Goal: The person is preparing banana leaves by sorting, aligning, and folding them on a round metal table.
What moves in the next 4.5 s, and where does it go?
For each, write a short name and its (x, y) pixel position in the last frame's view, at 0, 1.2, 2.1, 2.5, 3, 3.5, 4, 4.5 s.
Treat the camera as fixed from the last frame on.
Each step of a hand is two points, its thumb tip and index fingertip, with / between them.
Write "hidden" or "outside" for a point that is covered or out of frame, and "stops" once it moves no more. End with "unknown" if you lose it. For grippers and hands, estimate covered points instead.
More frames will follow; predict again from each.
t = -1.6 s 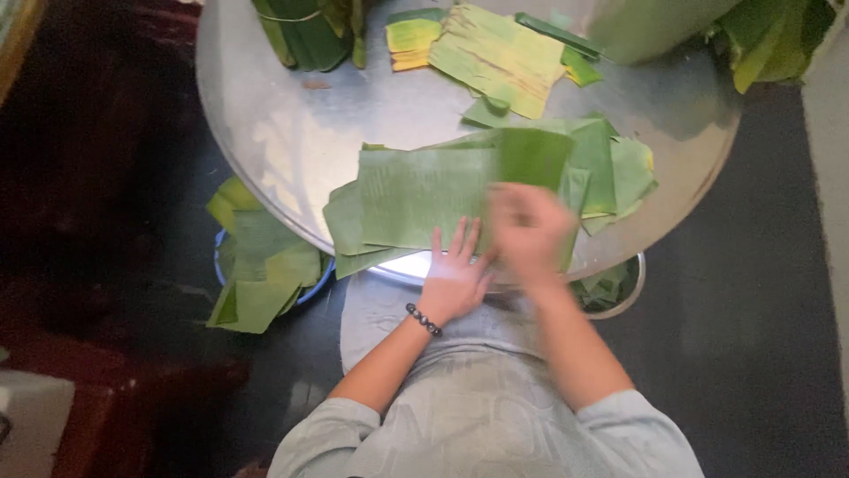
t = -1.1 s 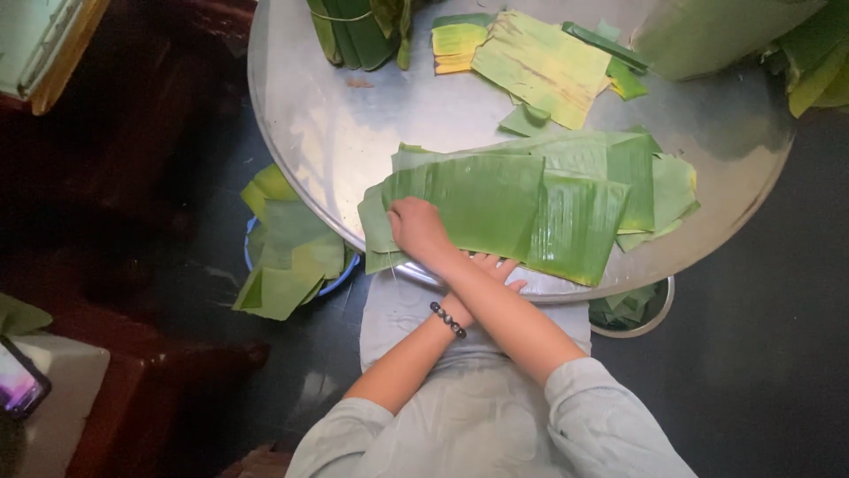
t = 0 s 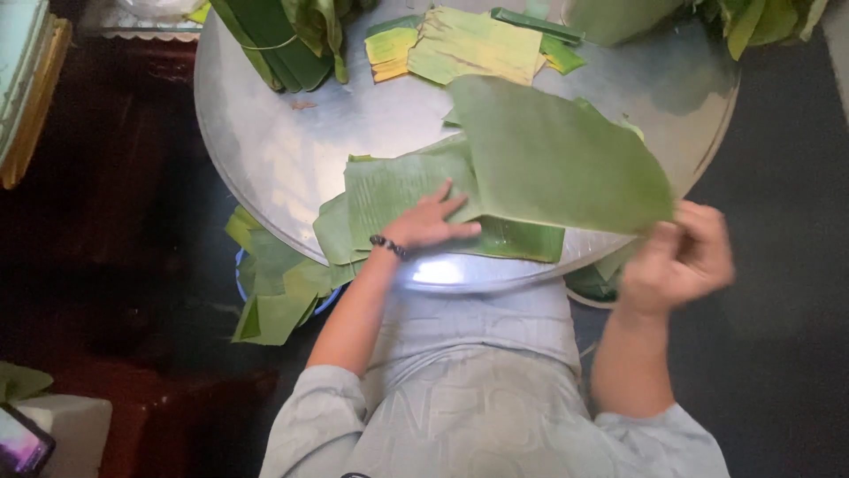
wide pale green banana leaf piece: (557, 159) (691, 327) (442, 177) (431, 204) (438, 188) (436, 189) stops
small pale green banana leaf piece: (405, 193) (456, 199) (393, 261) (478, 213) stops
left hand: (481, 231)/(463, 199) (447, 190)/(447, 165) (374, 221)/(365, 199) (355, 210)/(353, 198) (425, 224)/(418, 197) (396, 213)/(395, 199) (376, 216)/(379, 202) (372, 216)/(380, 212)
right hand: (661, 219)/(660, 218) (735, 400)/(740, 400) (538, 125)/(537, 132) (513, 167)/(517, 168) (459, 228)/(472, 205) (402, 269)/(402, 253) (401, 266)/(402, 259) (404, 258)/(405, 256)

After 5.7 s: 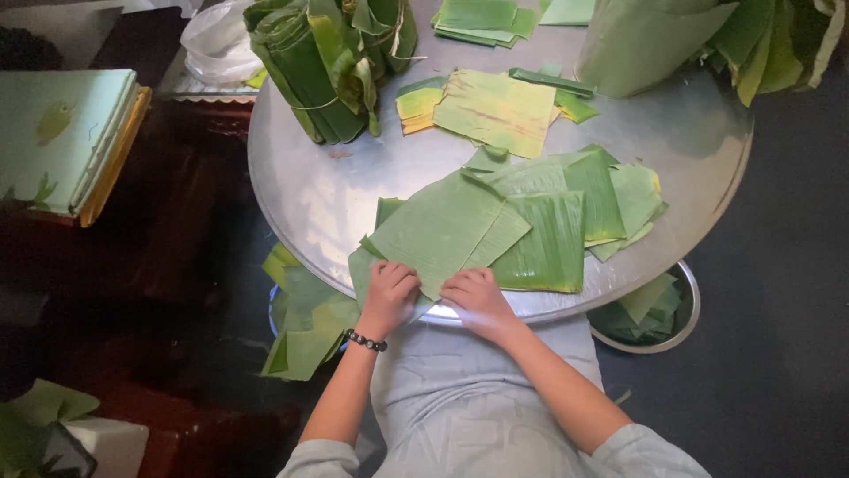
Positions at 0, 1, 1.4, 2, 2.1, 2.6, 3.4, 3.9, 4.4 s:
wide pale green banana leaf piece: (438, 228) (453, 234) (458, 232) (467, 238) stops
thin banana leaf strip: hidden hidden hidden hidden hidden (426, 324) (724, 270) (612, 394) hidden
left hand: (417, 279)/(417, 286) (427, 290)/(430, 281) (419, 281)/(420, 285) (442, 292)/(428, 281) (443, 294)/(427, 282) (442, 295)/(447, 277) (427, 303)/(457, 276) (438, 306)/(437, 305) (443, 305)/(441, 303)
right hand: (439, 300)/(439, 293) (446, 294)/(448, 296) (430, 301)/(433, 299) (433, 307)/(438, 305) (430, 307)/(436, 306) (428, 312)/(433, 314) (747, 293)/(744, 295) (621, 384)/(632, 378) (454, 312)/(452, 298)

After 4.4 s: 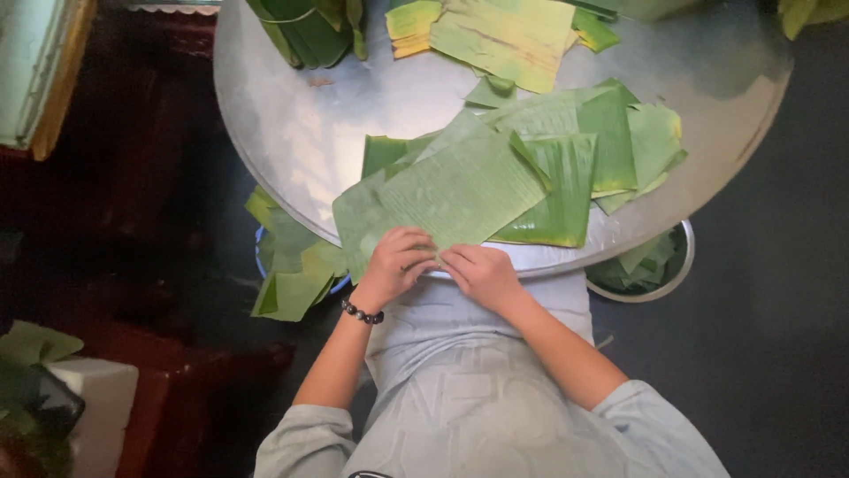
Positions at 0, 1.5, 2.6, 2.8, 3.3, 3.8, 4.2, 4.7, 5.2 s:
wide pale green banana leaf piece: (459, 191) (457, 191) (455, 193) (457, 194) (439, 212) (290, 274) (256, 311) (287, 280) (287, 280)
small pale green banana leaf piece: hidden (392, 253) (430, 206) stops
left hand: (434, 259)/(431, 257) (401, 280)/(397, 284) (432, 301)/(429, 303) (440, 314)/(442, 308) (398, 259)/(419, 253) (218, 272)/(223, 278) (243, 314)/(232, 298) (241, 263)/(218, 263) (380, 251)/(349, 241)
right hand: (445, 266)/(443, 252) (439, 263)/(441, 260) (436, 263)/(437, 259) (437, 263)/(439, 263) (457, 272)/(454, 268) (476, 280)/(474, 280) (483, 290)/(482, 290) (481, 290)/(480, 290) (476, 217)/(492, 175)

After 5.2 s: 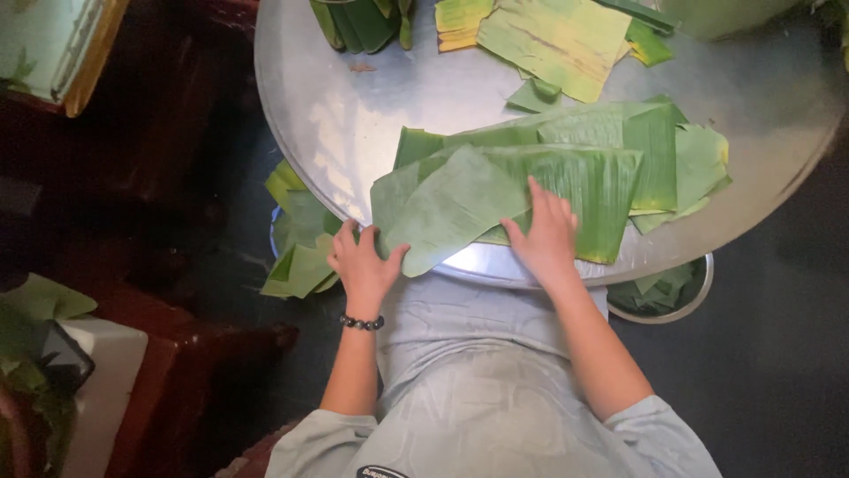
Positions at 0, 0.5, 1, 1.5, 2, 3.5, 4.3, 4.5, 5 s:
small pale green banana leaf piece: (458, 210) (507, 206) (782, 309) (689, 331) (712, 283) hidden hidden hidden hidden
matte green banana leaf offcut: (391, 202) (408, 217) (412, 217) (409, 216) (402, 220) (399, 214) (413, 202) (411, 205) (427, 202)
glossy bright green banana leaf: (586, 199) (586, 199) (586, 199) (586, 199) (586, 199) (565, 165) (567, 149) (564, 153) (575, 148)
left hand: (406, 247)/(375, 234) (385, 245)/(377, 248) (379, 236)/(357, 208) (366, 234)/(346, 205) (358, 234)/(351, 227) (365, 241)/(346, 227) (454, 224)/(465, 198) (452, 220)/(466, 196) (441, 214)/(450, 187)
right hand: (507, 224)/(529, 183) (566, 229)/(566, 215) (768, 360)/(780, 359) (680, 361)/(690, 357) (717, 325)/(731, 324) (510, 215)/(514, 217) (480, 212)/(492, 205) (478, 225)/(490, 223) (480, 250)/(482, 226)

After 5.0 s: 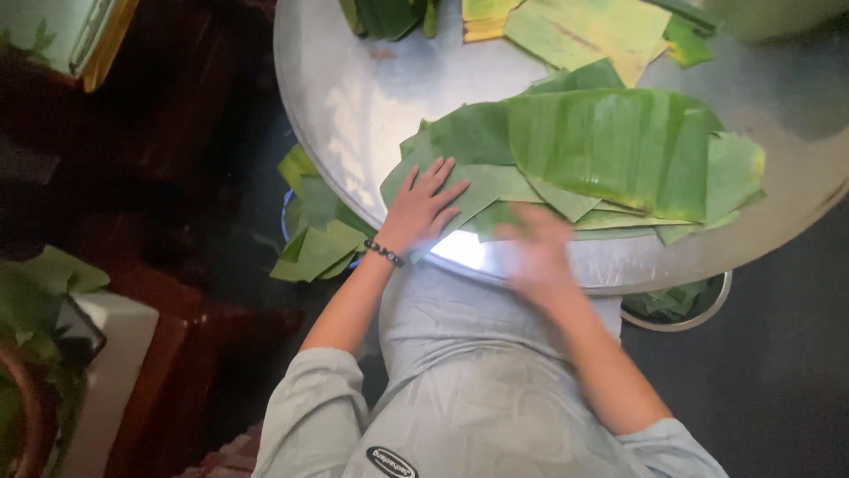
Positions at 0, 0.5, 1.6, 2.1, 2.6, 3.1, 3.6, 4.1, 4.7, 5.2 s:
matte green banana leaf offcut: (444, 197) (437, 209) (724, 302) (688, 287) hidden hidden hidden hidden hidden hidden
glossy bright green banana leaf: (604, 153) (604, 153) (596, 146) (595, 141) (596, 153) (674, 221) (764, 239) (755, 234) (827, 324) (730, 303)
long ribbed dark green banana leaf: (458, 135) (458, 135) (458, 135) (458, 135) (458, 135) (458, 135) (516, 154) (508, 156) stops
left hand: (458, 209)/(469, 182) (375, 169)/(377, 156) (518, 187)/(531, 161) (490, 153)/(510, 154) (514, 198)/(534, 200) (561, 273)/(578, 254) (525, 243)/(530, 204) (515, 241)/(522, 204) (510, 237)/(521, 201) (508, 239)/(520, 203)
right hand: (496, 248)/(500, 225) (419, 272)/(419, 266) (746, 336)/(759, 345) (706, 326)/(731, 334) (693, 315)/(738, 310) (696, 261)/(723, 248) (758, 272)/(766, 270) (752, 266)/(757, 269) (801, 347)/(799, 350) (726, 332)/(726, 333)

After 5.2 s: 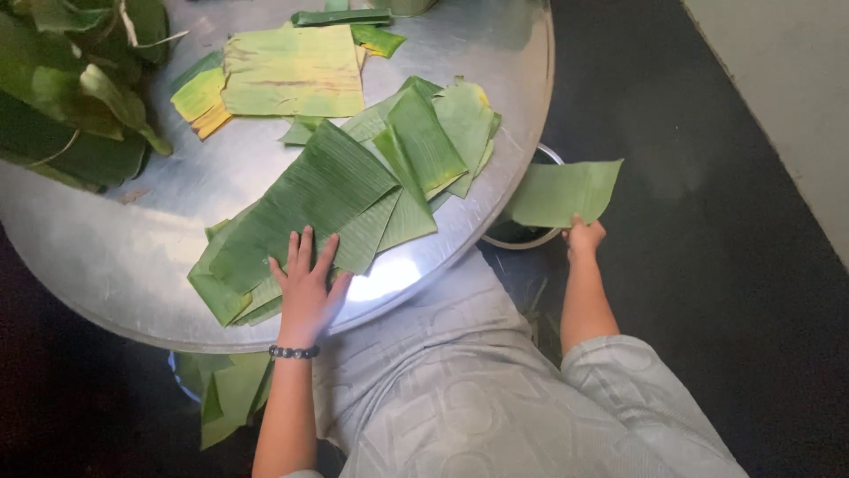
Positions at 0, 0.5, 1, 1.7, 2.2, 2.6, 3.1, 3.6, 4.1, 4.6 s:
glossy bright green banana leaf: (564, 193) (528, 212) (528, 212) hidden hidden hidden hidden hidden hidden hidden
long ribbed dark green banana leaf: (302, 206) (302, 208) (288, 220) (325, 213) (354, 195) (354, 198) (347, 207) (335, 200) (328, 208) (336, 218)
left hand: (351, 275)/(339, 239) (353, 274)/(341, 238) (355, 271)/(337, 253) (296, 292)/(297, 284) (367, 292)/(354, 257) (363, 286)/(351, 258) (350, 303)/(341, 270) (350, 305)/(344, 267) (351, 305)/(342, 267) (339, 298)/(329, 271)
right hand: (577, 214)/(578, 215) (556, 192)/(564, 186) (384, 208)/(351, 182) (452, 158)/(455, 142) (479, 149)/(469, 165) (488, 149)/(475, 165) (398, 215)/(419, 192) (372, 236)/(393, 201) (361, 248)/(373, 212) (397, 230)/(477, 165)

